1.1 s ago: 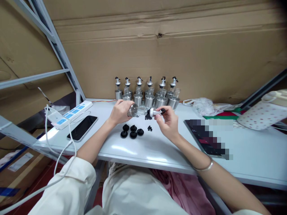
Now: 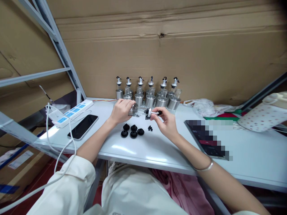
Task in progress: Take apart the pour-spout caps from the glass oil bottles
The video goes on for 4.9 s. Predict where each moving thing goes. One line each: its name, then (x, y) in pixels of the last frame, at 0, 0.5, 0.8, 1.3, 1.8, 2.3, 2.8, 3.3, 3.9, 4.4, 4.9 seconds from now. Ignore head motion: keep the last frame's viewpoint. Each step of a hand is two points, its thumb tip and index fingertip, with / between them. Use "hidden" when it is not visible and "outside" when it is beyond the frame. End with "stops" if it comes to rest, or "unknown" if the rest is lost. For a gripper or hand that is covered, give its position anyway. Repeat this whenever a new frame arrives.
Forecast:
glass oil bottle with steel sleeve: (134, 110) (134, 110) (134, 110) (119, 98) (114, 99) (115, 100) (118, 99) stops
silver and black pour-spout cap: (151, 113) (149, 114) (149, 113) (125, 87) (112, 86) (113, 86) (116, 85) stops
small silver spout cover: hidden hidden hidden (119, 116) (119, 116) (119, 116) (119, 116) (119, 116) (119, 116) (120, 115) (123, 109)
left hand: (130, 112)/(135, 105) (130, 111)/(136, 105) (130, 112)/(136, 105) (125, 103)/(119, 94) (119, 101)/(112, 95) (119, 102)/(113, 95) (120, 103)/(112, 93) (126, 107)/(126, 106) (124, 114)/(124, 114) (123, 118)/(124, 115) (125, 112)/(126, 107)
right hand: (152, 114)/(152, 113) (150, 115)/(151, 114) (149, 114)/(150, 113) (161, 107)/(161, 102) (160, 107)/(160, 102) (158, 108)/(159, 102) stops

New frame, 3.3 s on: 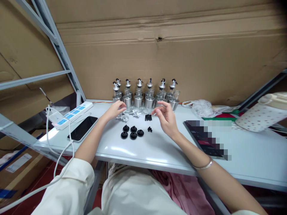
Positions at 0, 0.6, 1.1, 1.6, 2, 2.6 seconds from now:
small silver spout cover: (118, 118) (118, 118) (120, 116) (122, 110) (128, 109) (143, 114)
left hand: (126, 108)/(125, 107) (124, 115)/(124, 115) (122, 119)/(124, 116) (125, 113)/(126, 108) (130, 110)/(128, 107) (144, 119)/(137, 116)
right hand: (157, 110)/(157, 104) (157, 110)/(157, 104) (157, 110)/(156, 105) (157, 110)/(156, 105) (154, 111)/(153, 108) (147, 117)/(148, 118)

